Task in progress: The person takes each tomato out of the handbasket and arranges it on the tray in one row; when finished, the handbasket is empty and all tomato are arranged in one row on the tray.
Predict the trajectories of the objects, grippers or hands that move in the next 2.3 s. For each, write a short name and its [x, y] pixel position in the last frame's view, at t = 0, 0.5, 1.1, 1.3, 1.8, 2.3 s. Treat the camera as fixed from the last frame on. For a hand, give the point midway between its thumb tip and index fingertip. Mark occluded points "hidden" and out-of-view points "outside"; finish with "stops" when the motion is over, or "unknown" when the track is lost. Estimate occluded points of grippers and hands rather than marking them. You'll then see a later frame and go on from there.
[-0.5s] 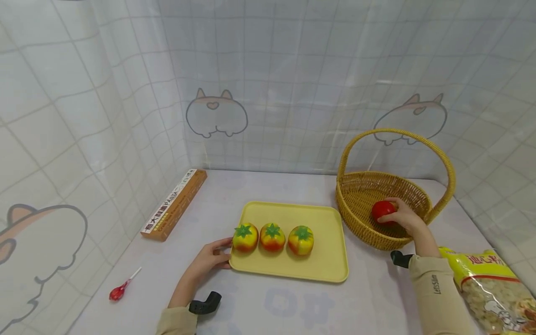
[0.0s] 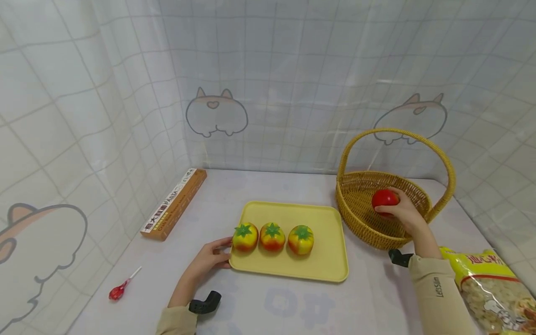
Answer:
red and yellow tomato: [385, 201] [381, 195] [371, 200] [361, 205] [334, 232] [327, 241]
right hand: [377, 198] [372, 189] [365, 191] [354, 198] [324, 228] [315, 237]

